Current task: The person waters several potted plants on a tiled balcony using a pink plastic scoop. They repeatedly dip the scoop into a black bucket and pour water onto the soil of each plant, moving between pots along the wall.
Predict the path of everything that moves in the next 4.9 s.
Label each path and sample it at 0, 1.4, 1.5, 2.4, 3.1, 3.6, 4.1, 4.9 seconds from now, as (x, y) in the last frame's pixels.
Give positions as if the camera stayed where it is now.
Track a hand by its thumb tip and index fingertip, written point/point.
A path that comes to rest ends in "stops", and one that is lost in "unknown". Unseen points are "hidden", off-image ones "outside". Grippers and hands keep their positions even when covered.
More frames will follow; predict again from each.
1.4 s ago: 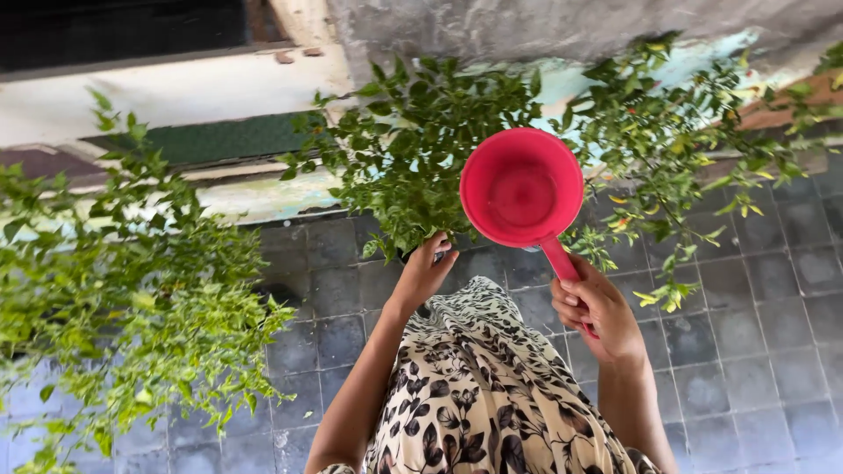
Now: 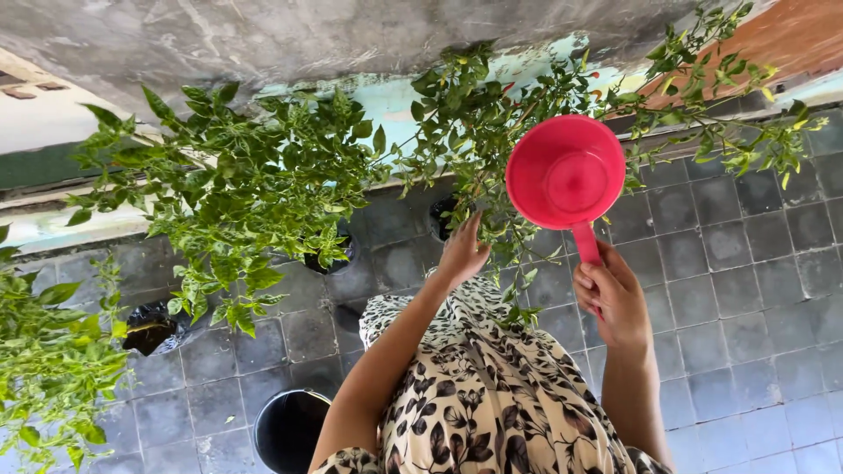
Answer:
pink plastic scoop: (566, 179) (548, 174) (548, 174) (554, 170) (547, 168) (553, 167) (545, 168) (502, 156)
left hand: (491, 246)/(483, 211) (529, 280)/(522, 241) (528, 281)/(521, 241) (520, 270)/(514, 233) (515, 253)/(512, 224) (508, 234)/(501, 212) (503, 229)/(498, 207) (430, 236)/(424, 212)
right hand: (584, 265)/(581, 238) (574, 258)/(570, 232) (574, 259)/(569, 232) (568, 251)/(567, 230) (571, 247)/(567, 222) (569, 249)/(570, 224) (570, 246)/(567, 222) (546, 247)/(533, 218)

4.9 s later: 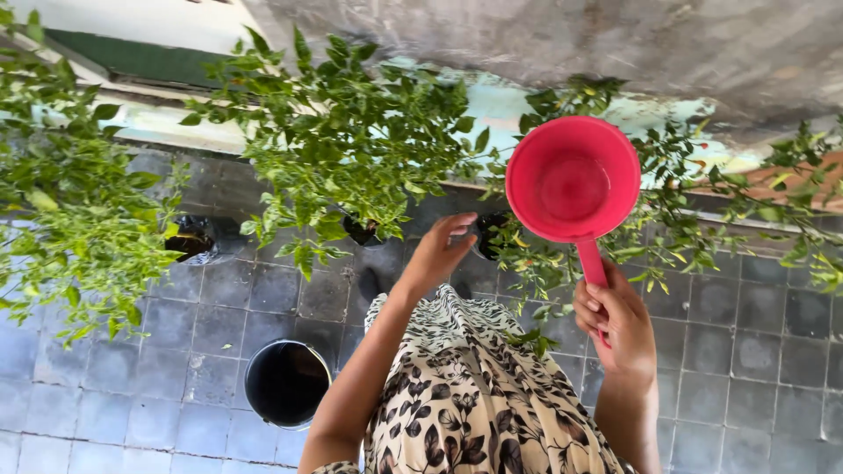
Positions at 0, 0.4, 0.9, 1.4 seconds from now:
pink plastic scoop: (573, 186) (501, 181) (447, 174) (422, 174)
left hand: (474, 241)/(475, 216) (369, 219)/(358, 191) (362, 225)/(355, 206) (358, 230)/(344, 191)
right hand: (589, 286)/(582, 255) (534, 275)/(525, 243) (478, 264)/(475, 234) (443, 261)/(446, 233)

